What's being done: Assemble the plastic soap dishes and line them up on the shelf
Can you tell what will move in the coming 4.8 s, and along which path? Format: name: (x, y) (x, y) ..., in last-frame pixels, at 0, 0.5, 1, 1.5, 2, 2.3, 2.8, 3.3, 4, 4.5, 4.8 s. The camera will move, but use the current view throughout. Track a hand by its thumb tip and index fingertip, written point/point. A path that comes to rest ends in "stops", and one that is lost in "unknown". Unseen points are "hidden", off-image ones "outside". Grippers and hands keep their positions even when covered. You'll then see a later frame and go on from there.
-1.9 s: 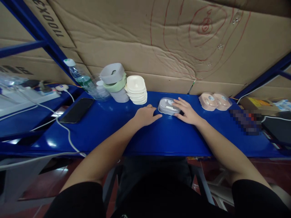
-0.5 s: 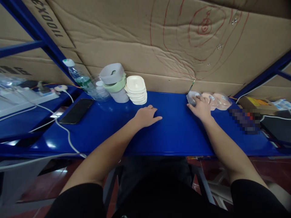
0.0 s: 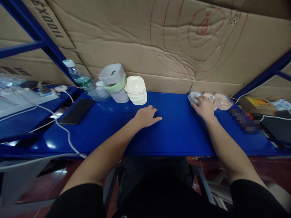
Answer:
cream soap dish base: (135, 84) (135, 84) (136, 83) (141, 81) (164, 120) (159, 120) (159, 120) (159, 120) (159, 120) (159, 120) hidden
grey slotted soap tray: (111, 73) (111, 73) (111, 73) (111, 73) (111, 73) (111, 73) (113, 73) (110, 63) (164, 114) (161, 114) (161, 113)
left hand: (161, 117)/(156, 111) (161, 117)/(157, 111) (142, 96)/(138, 87) (141, 95)/(141, 91) (160, 118)/(155, 117) (154, 107)/(151, 107) (121, 85)/(106, 73) (121, 83)/(110, 76) (151, 122)/(157, 114) (150, 122)/(157, 110) (151, 122)/(158, 109)
right hand: (193, 102)/(195, 98) (197, 102)/(198, 99) (192, 102)/(195, 97) (190, 102)/(192, 98) (177, 114)/(175, 104) (176, 115)/(174, 107) (176, 116)/(174, 108) (176, 115)/(174, 107) (171, 123)/(168, 109) (167, 122)/(166, 112) (168, 123)/(167, 111)

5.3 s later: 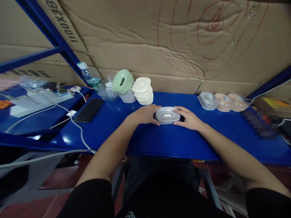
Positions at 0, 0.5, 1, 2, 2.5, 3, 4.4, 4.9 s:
grey slotted soap tray: (167, 115) (165, 112) (165, 112) (165, 112) (165, 112) (165, 112) (167, 112) (186, 101)
clear plastic lid: hidden hidden hidden (107, 86) (137, 96) (171, 108) (168, 108) (186, 98)
left hand: (159, 123)/(164, 110) (107, 82)/(104, 79) (111, 90)/(109, 90) (107, 85)/(104, 86) unknown
right hand: (173, 124)/(171, 111) (174, 123)/(172, 109) (175, 123)/(172, 109) (175, 123)/(172, 109) (175, 123)/(173, 107) (175, 120)/(186, 97) (173, 119)/(172, 104) (183, 110)/(185, 99)

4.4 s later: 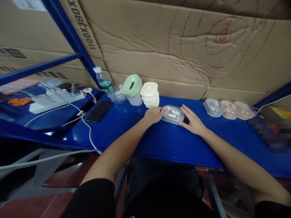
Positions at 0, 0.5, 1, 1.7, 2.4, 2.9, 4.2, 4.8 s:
grey slotted soap tray: (173, 116) (191, 106) (196, 105) stops
clear plastic lid: (173, 113) (191, 104) (197, 102) stops
cream soap dish base: (149, 90) (149, 90) (149, 90) (177, 106) (170, 119) (169, 119) hidden hidden
green slotted soap tray: (132, 85) (132, 85) (132, 85) (132, 85) (132, 85) (132, 84) (171, 117) (171, 117)
left hand: (167, 107)/(164, 113) (161, 103)/(159, 98) (150, 100)/(149, 95) (167, 106)/(164, 104) (147, 92)/(141, 87) (136, 90)/(122, 83) (166, 127)/(171, 111) (166, 126)/(172, 111)
right hand: (178, 123)/(178, 108) (188, 114)/(191, 104) (188, 114)/(192, 105) (185, 115)/(189, 101) (177, 117)/(176, 114) (176, 120)/(174, 115) (174, 128)/(175, 109) (174, 128)/(174, 108)

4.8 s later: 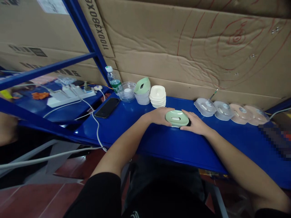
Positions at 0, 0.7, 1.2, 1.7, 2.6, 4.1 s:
clear plastic lid: (127, 90) (127, 90) (126, 89) (123, 63) (178, 114) (177, 116)
left hand: (171, 126)/(178, 112) (128, 83)/(128, 83) (129, 92)/(127, 92) (120, 77)/(128, 81) (173, 110)/(169, 111) (173, 112)/(166, 114)
right hand: (180, 129)/(180, 109) (180, 127)/(180, 109) (180, 127)/(180, 110) (180, 127)/(180, 110) (184, 121)/(185, 106) (180, 126)/(181, 108)

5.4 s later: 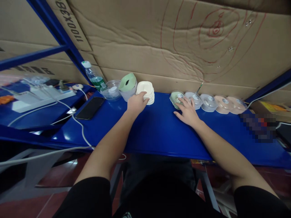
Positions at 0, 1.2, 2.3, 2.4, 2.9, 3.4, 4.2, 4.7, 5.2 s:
cream soap dish base: (145, 90) (159, 117) (162, 120) (162, 120) (162, 120) (162, 120) hidden hidden hidden
green slotted soap tray: (127, 82) (128, 81) (166, 106) (166, 108) (165, 116) stops
left hand: (147, 99)/(145, 93) (130, 88)/(126, 85) (158, 96)/(157, 102) (158, 99)/(157, 104) (158, 110)/(156, 114) (158, 108)/(156, 110) (143, 93)/(142, 94) (114, 94)/(114, 93) unknown
right hand: (174, 112)/(174, 104) (167, 126)/(162, 121) (171, 117)/(177, 97) (170, 118)/(174, 99) (171, 123)/(171, 109) (169, 125)/(170, 104) (167, 126)/(168, 106) stops

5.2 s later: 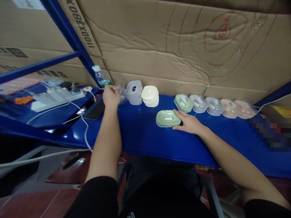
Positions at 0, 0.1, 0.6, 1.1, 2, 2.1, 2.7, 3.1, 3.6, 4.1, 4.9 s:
green slotted soap tray: (168, 119) (168, 119) (168, 119) (168, 119) (168, 119) (168, 119) (166, 119) (168, 118) (212, 124) (227, 127) (250, 131)
clear plastic lid: (121, 91) (121, 91) (112, 69) (171, 111) (170, 116) (170, 116) (168, 116) (168, 116) (210, 122) (224, 125) (250, 128)
right hand: (172, 129)/(172, 110) (172, 128)/(172, 110) (172, 128)/(172, 109) (175, 123)/(178, 102) (174, 127)/(174, 107) (174, 127)/(173, 107) (170, 127)/(165, 115) (169, 127)/(165, 116) (175, 124)/(175, 113) (191, 114)/(195, 113) (243, 102)/(244, 101)

